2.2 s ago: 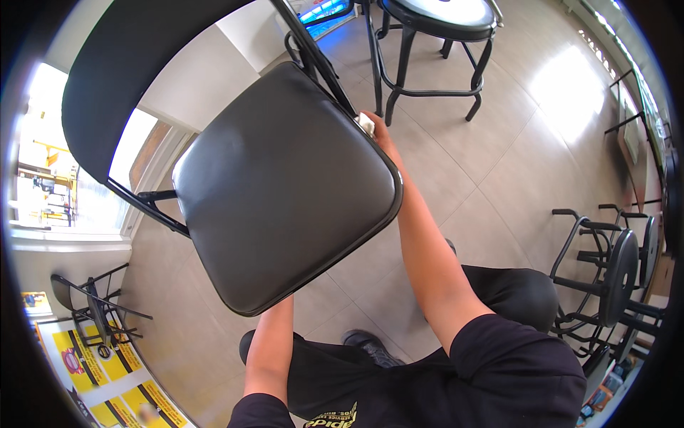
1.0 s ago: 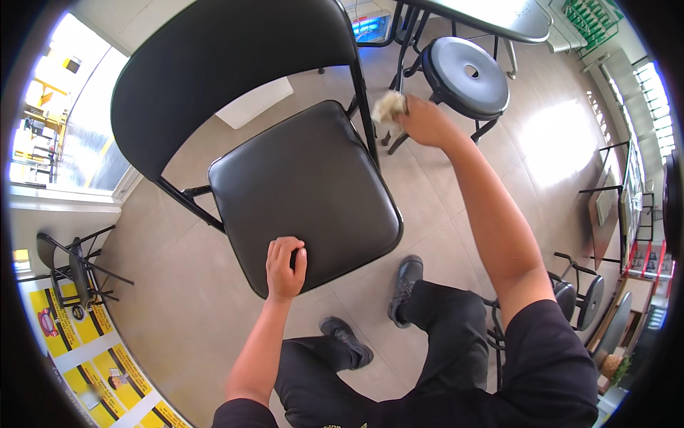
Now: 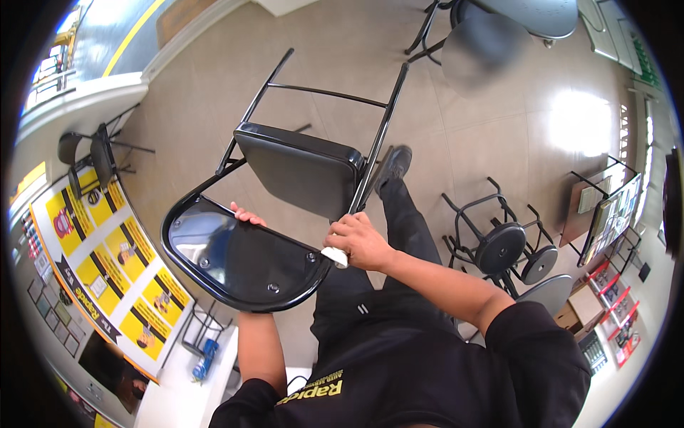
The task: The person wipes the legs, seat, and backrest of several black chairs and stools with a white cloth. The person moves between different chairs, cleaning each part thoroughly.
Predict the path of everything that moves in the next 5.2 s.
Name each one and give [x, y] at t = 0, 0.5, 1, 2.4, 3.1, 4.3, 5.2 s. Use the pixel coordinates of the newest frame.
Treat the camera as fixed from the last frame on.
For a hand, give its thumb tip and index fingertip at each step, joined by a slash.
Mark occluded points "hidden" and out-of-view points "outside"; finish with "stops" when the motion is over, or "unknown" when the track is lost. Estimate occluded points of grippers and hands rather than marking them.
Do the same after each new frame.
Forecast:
black folding chair: [299, 171] [310, 194] [313, 189] [302, 188] [316, 208] [314, 195] [317, 196]
white cloth: [336, 256] [377, 171] [358, 265] [224, 256] [293, 316] [210, 239] [314, 290]
left hand: [231, 222]/[234, 203] [248, 262]/[248, 246] [251, 261]/[251, 243] [221, 299]/[234, 278] [231, 303]/[243, 290] [226, 289]/[237, 282] [233, 291]/[242, 283]
right hand: [339, 253]/[329, 247] [375, 154]/[385, 155] [360, 273]/[354, 255] [218, 260]/[223, 243] [312, 315]/[297, 318] [232, 249]/[219, 246] [326, 296]/[315, 290]

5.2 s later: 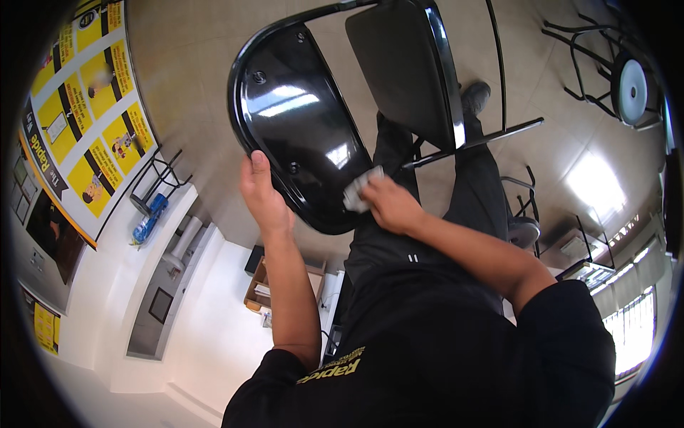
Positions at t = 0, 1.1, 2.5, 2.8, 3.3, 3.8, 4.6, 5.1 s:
black folding chair: [404, 75] [388, 71] [414, 52] [420, 52] [421, 59] [426, 60] [415, 59] [401, 56]
white cloth: [361, 189] [274, 120] [325, 210] [468, 109] [443, 53] [466, 39] outside outside
left hand: [253, 154]/[269, 143] [235, 169]/[269, 129] [254, 164]/[269, 135] [285, 153]/[271, 136] [280, 153]/[258, 133] [277, 155]/[259, 134] [286, 159]/[267, 139] [292, 159]/[269, 138]
right hand: [374, 204]/[363, 191] [280, 146]/[271, 123] [352, 233]/[329, 229] [477, 123]/[475, 111] [456, 71]/[449, 59] [473, 55]/[473, 52] outside outside

